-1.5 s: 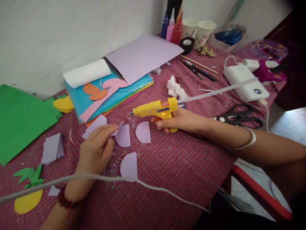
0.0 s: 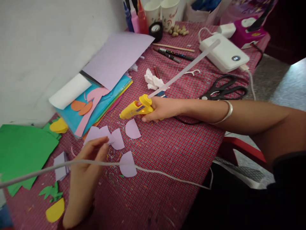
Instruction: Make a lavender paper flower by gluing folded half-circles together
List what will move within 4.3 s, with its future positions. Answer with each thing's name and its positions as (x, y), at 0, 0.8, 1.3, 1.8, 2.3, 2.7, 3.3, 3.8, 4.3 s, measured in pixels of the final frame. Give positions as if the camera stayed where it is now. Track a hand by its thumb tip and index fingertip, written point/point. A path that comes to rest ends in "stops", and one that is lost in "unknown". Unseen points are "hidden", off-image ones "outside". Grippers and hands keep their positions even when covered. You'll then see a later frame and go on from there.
yellow hot glue gun: (137, 109) (145, 107) (150, 109) (151, 111) (153, 116) (156, 118) (159, 122) (154, 115) (153, 113)
folded lavender paper half-circle: (128, 164) (111, 151) (123, 135) (126, 139) (130, 141) (128, 140) stops
left hand: (110, 147)/(110, 140) (123, 149)/(122, 147) (126, 134)/(123, 125) (129, 134)/(128, 129) (130, 135)/(134, 130) (131, 135)/(134, 131) (131, 135)/(133, 132) (130, 136)/(133, 136) (129, 134)/(133, 135)
right hand: (142, 121)/(142, 118) (149, 118)/(145, 117) (152, 117)/(156, 114) (152, 118)/(156, 114) (156, 120)/(159, 117) (157, 121)/(162, 118) (160, 124)/(165, 120) (154, 118)/(161, 116) (152, 117)/(157, 116)

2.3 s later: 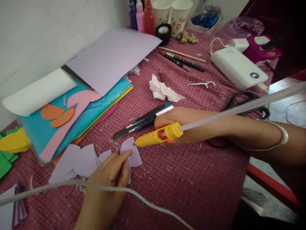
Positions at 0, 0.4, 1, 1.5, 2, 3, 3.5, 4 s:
yellow hot glue gun: (159, 135) (163, 139) (167, 145) (161, 134) (158, 130) (155, 144) (153, 138) (163, 136)
folded lavender paper half-circle: (125, 171) (124, 171) (123, 170) (123, 170) (122, 170) (110, 159) (108, 156) (107, 154)
left hand: (126, 161)/(132, 153) (127, 162)/(132, 155) (127, 161)/(131, 155) (126, 162)/(130, 161) (125, 160)/(130, 160) (116, 153)/(116, 157) unknown
right hand: (163, 140)/(168, 137) (165, 142)/(173, 140) (169, 147)/(177, 144) (160, 138)/(171, 137) (157, 136)/(165, 135) (158, 145)/(165, 143) (153, 142)/(160, 142) (160, 153)/(161, 148)

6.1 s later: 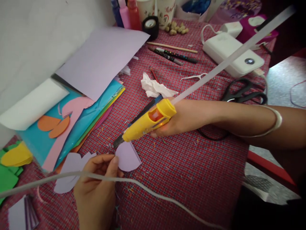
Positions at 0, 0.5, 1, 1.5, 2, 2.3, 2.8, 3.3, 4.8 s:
yellow hot glue gun: (150, 120) (155, 125) (155, 126) (155, 127) (153, 128) (153, 128) (154, 124) (152, 129) (147, 141)
folded lavender paper half-circle: (131, 155) (131, 155) (131, 155) (131, 155) (131, 155) (131, 155) (131, 155) (129, 153) (110, 175)
folded lavender paper half-circle: (127, 157) (127, 155) (128, 155) (128, 154) (128, 154) (129, 153) (131, 153) (130, 152) (112, 179)
left hand: (120, 156)/(114, 158) (120, 155)/(114, 157) (121, 154)/(116, 156) (121, 155)/(117, 156) (122, 155)/(117, 155) (122, 155)/(117, 155) (148, 158)/(123, 136) (141, 165)/(137, 157) (124, 186)/(111, 172)
right hand: (152, 134)/(146, 135) (159, 131)/(152, 133) (158, 133)/(152, 133) (158, 134)/(157, 134) (157, 133)/(155, 132) (157, 134)/(154, 133) (157, 130)/(154, 130) (155, 131)/(157, 132) (157, 142)/(153, 139)

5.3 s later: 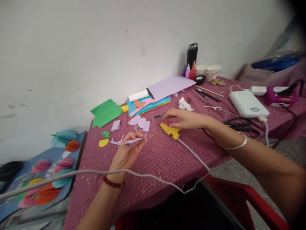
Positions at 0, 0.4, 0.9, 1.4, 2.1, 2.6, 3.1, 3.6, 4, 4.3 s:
yellow hot glue gun: (170, 131) (173, 128) (173, 128) (173, 128) (173, 128) (173, 128) (173, 128) (170, 129) (175, 121) (170, 111)
folded lavender paper half-circle: (135, 141) (142, 140) (142, 136) (146, 139) (143, 140) (150, 147) (156, 141) (156, 137) stops
folded lavender paper half-circle: (135, 141) (142, 140) (142, 136) (145, 138) (143, 139) (150, 147) (156, 141) (156, 137) stops
left hand: (139, 140)/(135, 139) (150, 140)/(147, 136) (142, 137)/(141, 131) (139, 135)/(143, 134) (139, 136)/(142, 135) (150, 138)/(151, 141) (157, 150)/(159, 146) (156, 146)/(158, 146) (146, 136)/(148, 132) (148, 127)/(145, 123)
right hand: (169, 129)/(162, 124) (141, 142)/(141, 140) (144, 136)/(144, 135) (146, 140)/(146, 140) (146, 137)/(149, 141) (154, 129)/(157, 132) (175, 137)/(178, 134) (182, 131)/(180, 129) (182, 126)/(182, 123) (171, 121)/(173, 121)

